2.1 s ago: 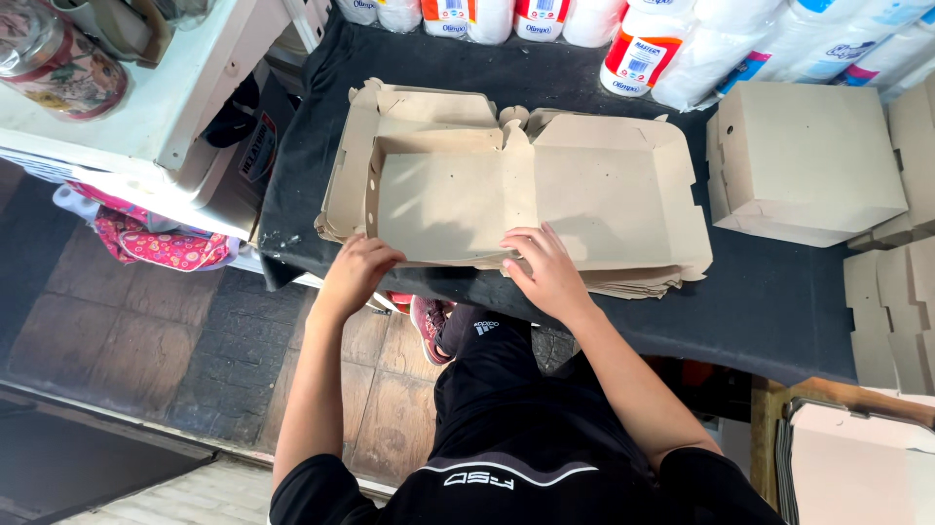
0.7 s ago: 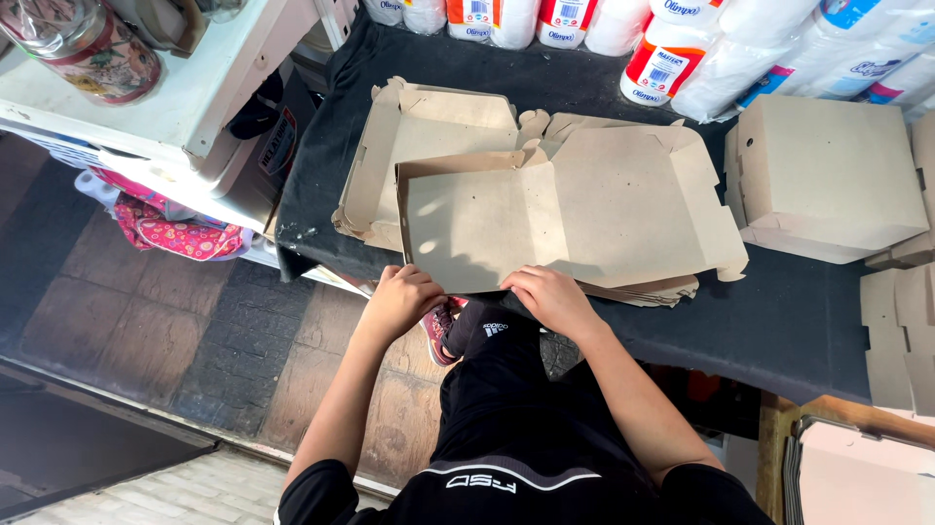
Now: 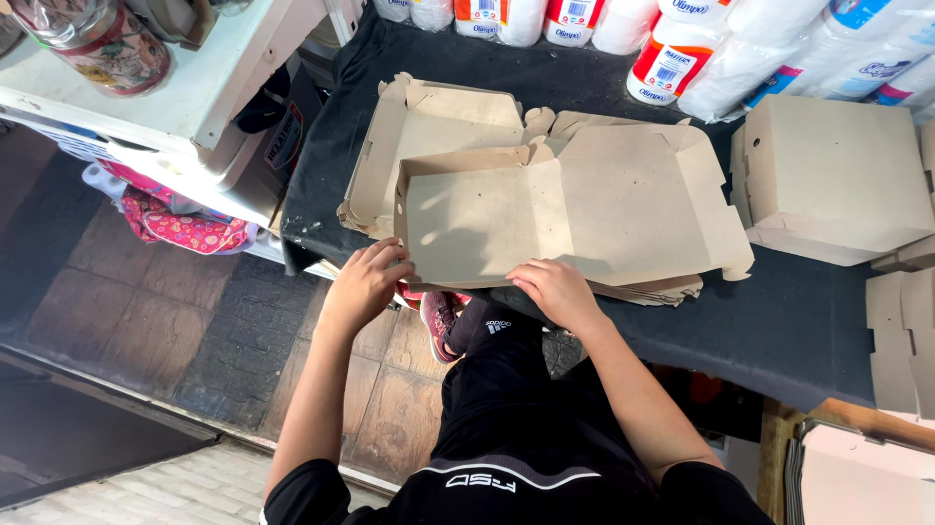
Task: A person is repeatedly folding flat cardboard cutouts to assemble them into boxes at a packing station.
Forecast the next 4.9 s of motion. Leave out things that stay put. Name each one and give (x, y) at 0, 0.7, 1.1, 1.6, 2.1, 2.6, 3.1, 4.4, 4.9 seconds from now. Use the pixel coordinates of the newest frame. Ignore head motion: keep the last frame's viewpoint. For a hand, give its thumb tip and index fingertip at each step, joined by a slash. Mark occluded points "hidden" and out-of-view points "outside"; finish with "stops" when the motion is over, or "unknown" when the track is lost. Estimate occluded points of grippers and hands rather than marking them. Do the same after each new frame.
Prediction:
brown cardboard clamshell box: (558, 213) (560, 214) (562, 214) (561, 213) (561, 213) (552, 217) (550, 204) (526, 181) (529, 180)
left hand: (400, 281)/(407, 276) (419, 260)/(433, 260) (430, 219)/(428, 202) (402, 196)/(401, 179) (418, 189)/(411, 180) (395, 185)/(386, 148) (400, 176)/(376, 141) (429, 224)/(412, 202) (425, 219)/(413, 195)
right hand: (515, 282)/(515, 284) (514, 285)/(513, 287) (516, 285)/(512, 288) (515, 287)/(514, 292) (518, 293)/(509, 291) (527, 311)/(514, 302) (525, 276)/(508, 267) (468, 266)/(466, 237) (552, 258)/(544, 246)

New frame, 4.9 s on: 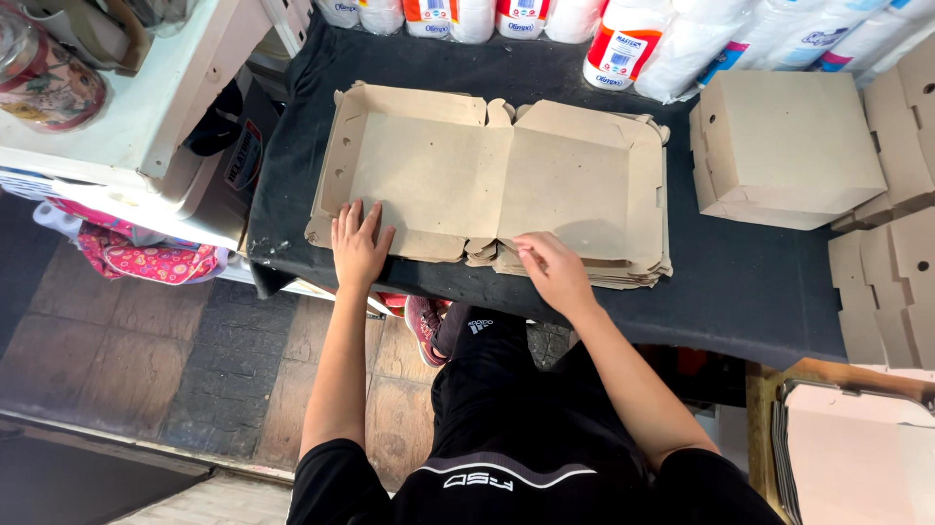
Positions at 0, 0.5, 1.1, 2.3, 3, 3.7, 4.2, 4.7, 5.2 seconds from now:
brown cardboard clamshell box: (792, 141) (792, 141) (792, 141) (792, 141) (792, 141) (791, 139) (783, 132) (697, 121) (600, 212)
left hand: (394, 227)/(379, 204) (481, 226)/(476, 205) (542, 276)/(543, 243) (548, 278)/(545, 242) (550, 278)/(547, 242) (547, 279)/(545, 244) (547, 279)/(544, 244) (554, 266)/(556, 240) (613, 260)/(600, 205)
right hand: (524, 254)/(514, 243) (610, 251)/(603, 245) (614, 267)/(623, 247) (613, 269)/(634, 245) (716, 200)/(755, 163) (723, 204)/(751, 170) (729, 191)/(780, 161) (725, 223)/(801, 178) (651, 275)/(692, 229)

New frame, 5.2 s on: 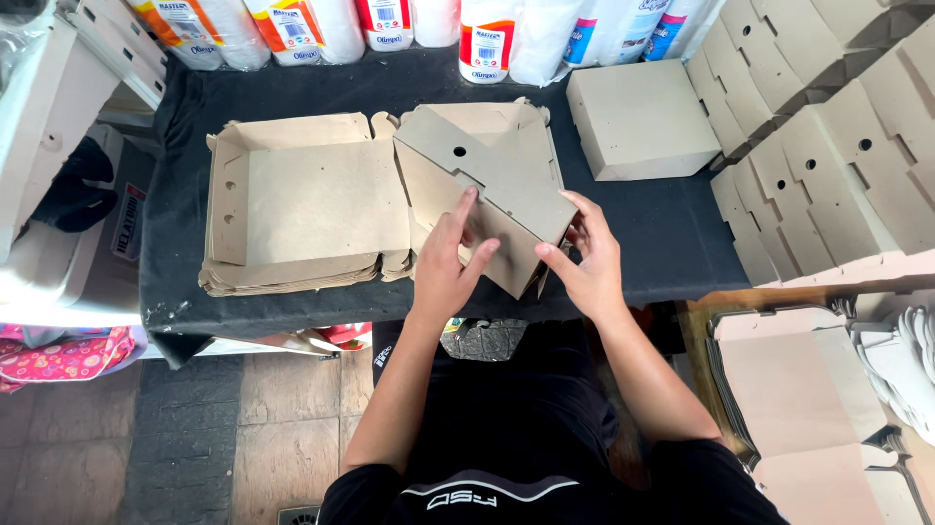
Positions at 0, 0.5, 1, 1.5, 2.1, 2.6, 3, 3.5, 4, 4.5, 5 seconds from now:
brown cardboard clamshell box: (482, 197) (490, 196) (487, 189) (438, 197) (382, 219) (369, 221) (366, 222) (369, 222) (367, 228) (381, 226) (379, 229)
left hand: (497, 240)/(472, 190) (484, 248)/(468, 217) (378, 260)/(373, 221) (301, 261)/(269, 238) (489, 282)/(490, 271) (497, 286)/(494, 279) (494, 285)/(486, 277) (504, 289)/(487, 278) (492, 308)/(488, 307) (497, 324)/(495, 326) (497, 327)/(495, 328)
right hand: (536, 245)/(563, 194) (564, 235)/(570, 194) (646, 186)/(647, 173) (601, 218)/(600, 214) (539, 263)/(533, 256) (508, 290)/(513, 273) (506, 295)/(512, 275) (517, 293)/(515, 275) (518, 275)/(520, 258) (523, 203)/(526, 185) (509, 189)/(514, 185)

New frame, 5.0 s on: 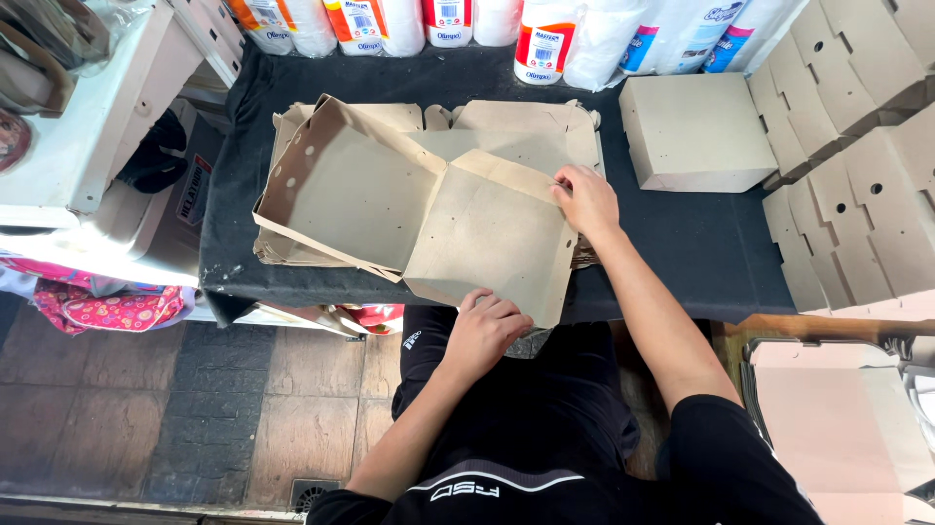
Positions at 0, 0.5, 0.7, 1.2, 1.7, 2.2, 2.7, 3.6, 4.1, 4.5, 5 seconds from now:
brown cardboard clamshell box: (424, 216) (424, 215) (425, 216) (424, 216) (430, 207) (456, 208) stops
left hand: (527, 323)/(525, 323) (528, 323)/(523, 325) (528, 322)/(523, 325) (529, 312)/(528, 311) (547, 278)/(550, 276) (550, 270)/(585, 244) (515, 281)/(519, 251) (443, 270)/(444, 267) (441, 272)/(441, 273) (451, 260)/(439, 257) (432, 209)/(426, 189)
right hand: (553, 190)/(557, 187) (548, 192)/(554, 189) (547, 192)/(552, 185) (554, 193)/(555, 175) (604, 204)/(600, 186) (537, 264)/(539, 239) (485, 277)/(493, 250) (459, 270)/(470, 263) (455, 279)/(462, 275) (471, 266)/(464, 272) (476, 269)/(460, 276)

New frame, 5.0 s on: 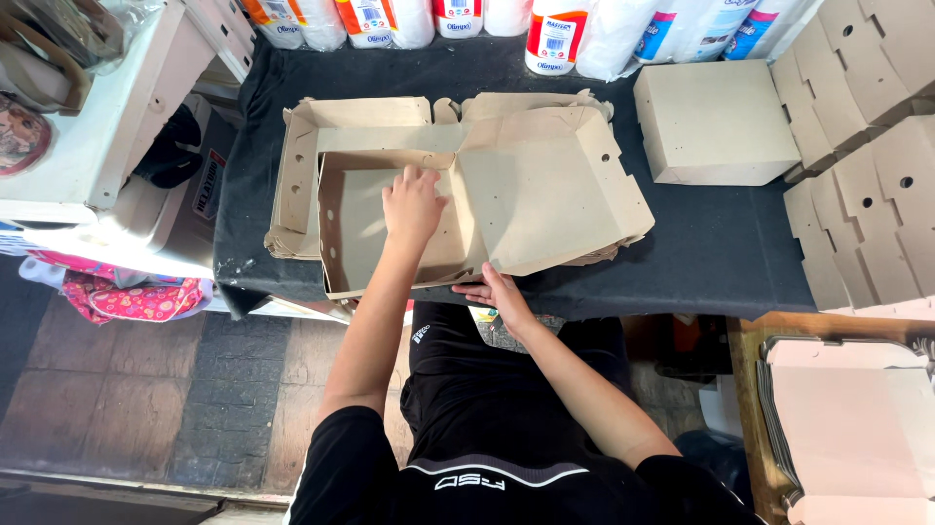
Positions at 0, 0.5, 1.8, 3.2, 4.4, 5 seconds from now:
left hand: (441, 203)/(435, 183) (423, 164)/(427, 163) (416, 201)/(409, 199) (339, 271)/(337, 270) (319, 196)/(323, 198) (316, 201)/(295, 170)
right hand: (485, 264)/(469, 271) (482, 264)/(469, 272) (480, 276)/(468, 267) (421, 302)/(417, 278) (428, 317)/(423, 300) (431, 319)/(426, 301)

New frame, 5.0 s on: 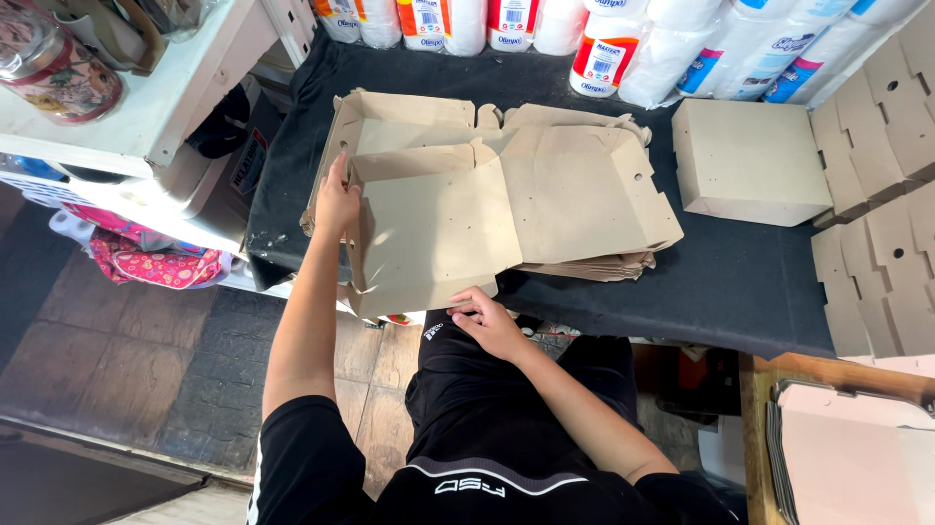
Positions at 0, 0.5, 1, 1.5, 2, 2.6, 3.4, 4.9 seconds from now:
brown cardboard clamshell box: (504, 216) (496, 198) (494, 182) (489, 178) (486, 170) (489, 169) (491, 180) (490, 179)
left hand: (355, 189)/(340, 157) (335, 190)/(331, 189) (336, 202)/(341, 205) (336, 204)/(337, 205) (332, 202)/(305, 194) (480, 226)/(467, 199) (524, 263)/(512, 236) (561, 267)/(560, 244)
right hand: (454, 316)/(450, 298) (453, 307)/(453, 285) (442, 287)/(441, 253) (437, 287)/(444, 238) (457, 281)/(457, 249) (566, 224)/(576, 205) (588, 264)/(603, 243) (699, 219)/(709, 219)

